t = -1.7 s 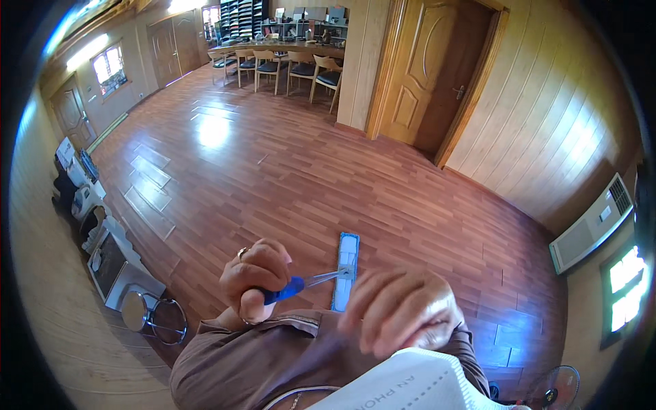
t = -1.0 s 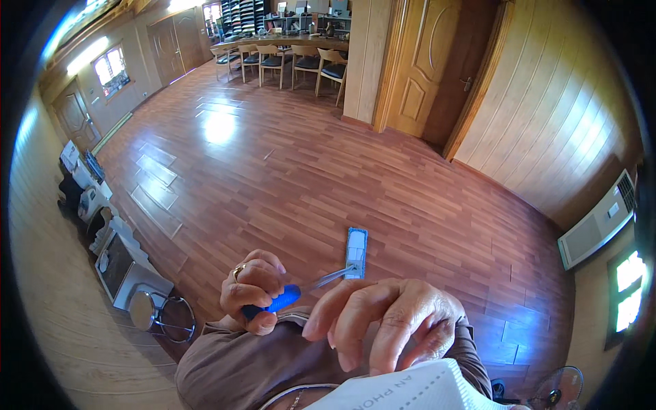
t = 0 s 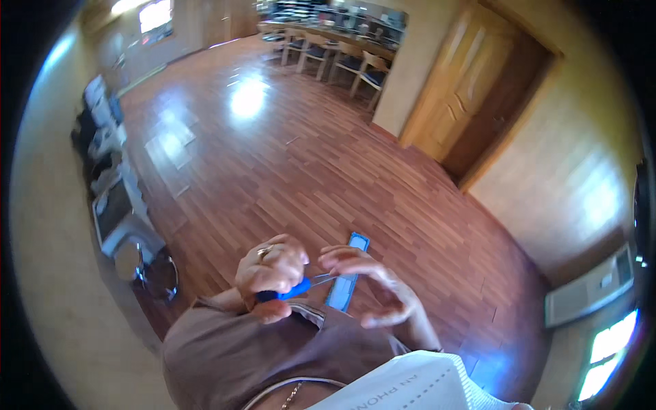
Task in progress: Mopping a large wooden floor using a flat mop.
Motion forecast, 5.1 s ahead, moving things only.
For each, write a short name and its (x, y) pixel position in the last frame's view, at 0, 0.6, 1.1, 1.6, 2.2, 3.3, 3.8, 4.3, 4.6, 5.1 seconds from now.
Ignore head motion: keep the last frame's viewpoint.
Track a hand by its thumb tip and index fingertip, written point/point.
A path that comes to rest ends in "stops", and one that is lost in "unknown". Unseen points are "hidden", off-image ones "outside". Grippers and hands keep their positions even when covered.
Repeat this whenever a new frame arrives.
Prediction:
blue flat mop with metal handle: (320, 280) (326, 278) (347, 276) (350, 247) (460, 215) (435, 303) (446, 244) (409, 201) (409, 203) (430, 213)
left hand: (290, 315)/(288, 289) (294, 298)/(296, 290) (281, 257)/(292, 249) (312, 148)/(327, 158) (527, 144)/(521, 152) (431, 233)/(432, 226) (443, 214)/(442, 202) (446, 218)/(439, 196) (453, 224)/(445, 200) (432, 164)/(436, 161)
right hand: (367, 328)/(340, 273) (325, 279)/(329, 278) (337, 284)/(342, 281) (347, 267)/(344, 277) (393, 253)/(389, 259) (417, 324)/(418, 332) (426, 255)/(430, 262) (372, 218)/(377, 214) (371, 220)/(371, 217) (405, 234)/(410, 237)

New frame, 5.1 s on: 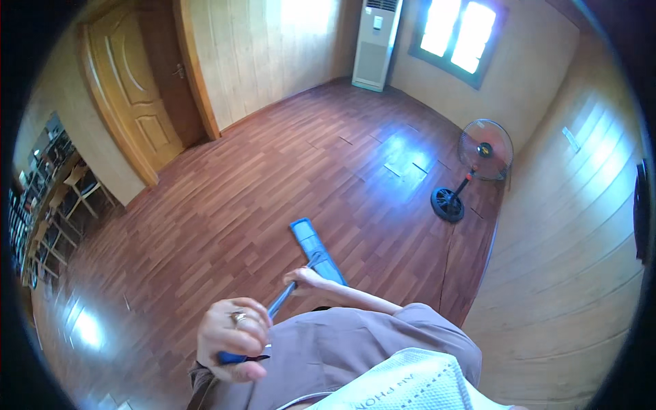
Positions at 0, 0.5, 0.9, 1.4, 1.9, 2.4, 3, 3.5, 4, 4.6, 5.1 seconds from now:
blue flat mop with metal handle: (287, 292) (333, 273) (366, 266) (393, 250) (399, 199) (362, 194) (289, 254) (319, 249) (375, 234) (394, 207) (334, 171)
left hand: (271, 381)/(255, 357) (290, 348)/(283, 320) (390, 323)/(396, 312) (404, 289)/(406, 285) (399, 214)/(402, 214) (370, 206)/(363, 206) (289, 261)/(283, 267) (319, 256)/(313, 262) (381, 249)/(378, 245) (394, 226)/(397, 226) (340, 185)/(345, 185)
right hand: (288, 293)/(293, 288) (344, 283)/(345, 266) (351, 345)/(366, 328) (425, 326)/(423, 334) (406, 207)/(412, 211) (399, 189)/(401, 193) (340, 228)/(339, 233) (382, 229)/(379, 233) (418, 268)/(419, 254) (419, 213)/(420, 220) (342, 172)/(345, 174)

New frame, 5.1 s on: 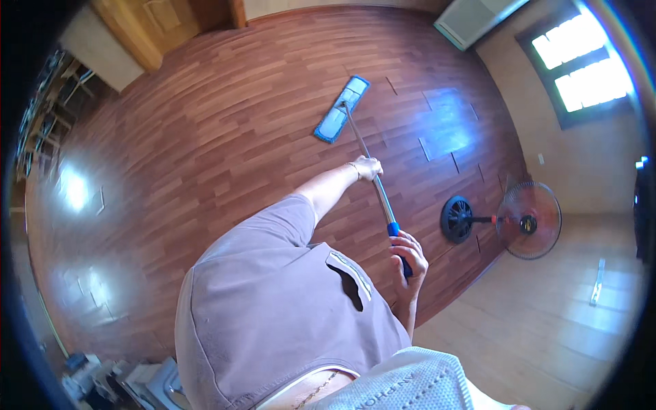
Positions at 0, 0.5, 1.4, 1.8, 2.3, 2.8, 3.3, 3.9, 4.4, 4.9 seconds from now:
blue flat mop with metal handle: (377, 182) (297, 186) (293, 264) (370, 296) (414, 337) (357, 321) (202, 285) (134, 311) (156, 343) (174, 349)
left hand: (373, 178)/(379, 179) (295, 175)/(292, 177) (290, 245)/(281, 248) (363, 272)/(364, 270) (403, 320)/(408, 320) (378, 331)/(381, 327) (232, 264)/(227, 259) (150, 290)/(146, 295) (170, 327)/(167, 333) (196, 325)/(189, 328)
right hand: (391, 255)/(393, 250) (348, 247)/(344, 244) (370, 323)/(370, 320) (399, 392)/(402, 390) outside outside (222, 381)/(227, 370) (147, 346)/(143, 342) (161, 360)/(158, 358) outside/(192, 403)

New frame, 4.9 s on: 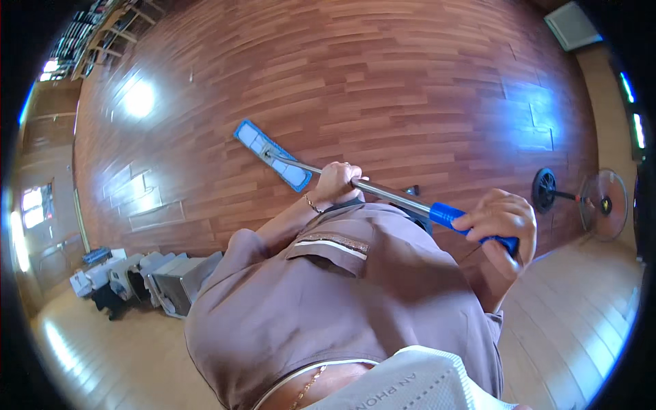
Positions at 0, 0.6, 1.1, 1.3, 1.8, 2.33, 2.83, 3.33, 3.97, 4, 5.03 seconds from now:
blue flat mop with metal handle: (364, 187) (455, 189) (478, 187) (473, 188) (362, 210) (372, 212) (381, 216) (383, 214) (382, 222) (381, 223) (387, 267)
left hand: (365, 180)/(350, 183) (424, 185)/(415, 183) (451, 189)/(440, 183) (447, 193)/(445, 190) (380, 211)/(374, 202) (390, 212)/(381, 201) (395, 210)/(385, 199) (392, 211)/(385, 201) (397, 209)/(388, 198) (397, 209)/(388, 197) (390, 216)/(375, 211)
right hand: (482, 247)/(476, 233) (543, 256)/(536, 242) (567, 275)/(560, 259) (542, 334)/(542, 298) (341, 360)/(368, 329) (361, 364)/(382, 339) (373, 365)/(394, 339) (361, 368)/(383, 344) (357, 371)/(375, 344) (357, 372)/(375, 344) outside/(405, 402)

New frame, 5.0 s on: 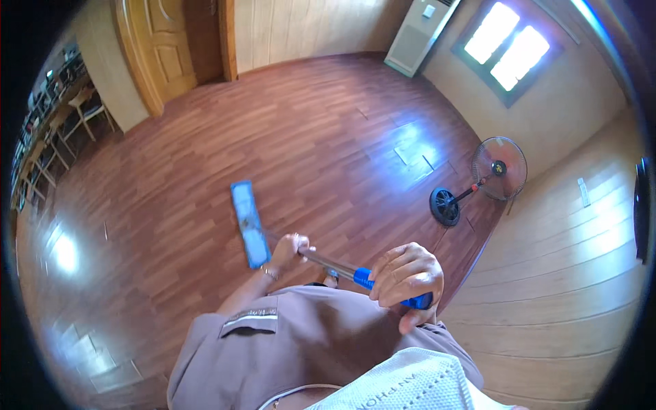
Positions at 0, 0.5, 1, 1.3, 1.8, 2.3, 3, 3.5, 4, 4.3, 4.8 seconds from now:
blue flat mop with metal handle: (316, 257) (270, 288) (266, 282) (349, 237) (399, 246) (333, 268) (214, 306) (313, 280) (398, 239) (361, 233) (349, 244)
left hand: (313, 250)/(299, 252) (256, 292)/(252, 292) (255, 287)/(257, 291) (324, 252)/(316, 253) (374, 250)/(377, 248) (324, 268)/(311, 266) (224, 299)/(217, 303) (304, 268)/(301, 273) (359, 230)/(358, 218) (360, 288)/(368, 248) (343, 293)/(339, 276)
right hand: (399, 333)/(385, 303) (365, 279)/(348, 282) (378, 266)/(364, 268) (486, 253)/(463, 242) (486, 324)/(484, 293) (468, 321)/(443, 300) (247, 318)/(250, 316) (415, 377)/(391, 355) (356, 299)/(358, 276) (335, 235)/(340, 234) (333, 249)/(336, 245)

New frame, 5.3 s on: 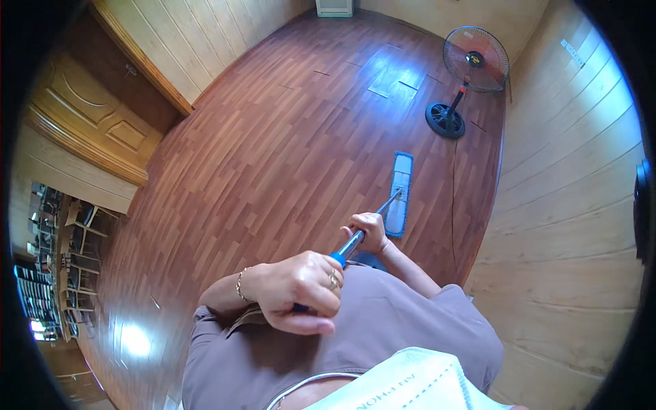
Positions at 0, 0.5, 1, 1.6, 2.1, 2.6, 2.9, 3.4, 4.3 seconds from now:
blue flat mop with metal handle: (357, 238) (405, 152) (383, 152) (370, 285) (375, 259) (397, 117) (411, 95) (410, 96) (382, 118)
left hand: (333, 329)/(313, 316) (424, 183)/(411, 186) (411, 185)/(403, 195) (494, 407)/(471, 402) (501, 355)/(486, 358) (438, 122)/(433, 120) (437, 102)/(433, 99) (444, 97)/(438, 96) (442, 87)/(433, 83)
right hand: (342, 229)/(354, 231) (389, 161)/(395, 152) (375, 168)/(366, 153) (373, 325)/(364, 326) (376, 300)/(372, 303) (381, 141)/(375, 137) (396, 111)/(396, 107) (397, 104)/(395, 102) (476, 46)/(462, 45)

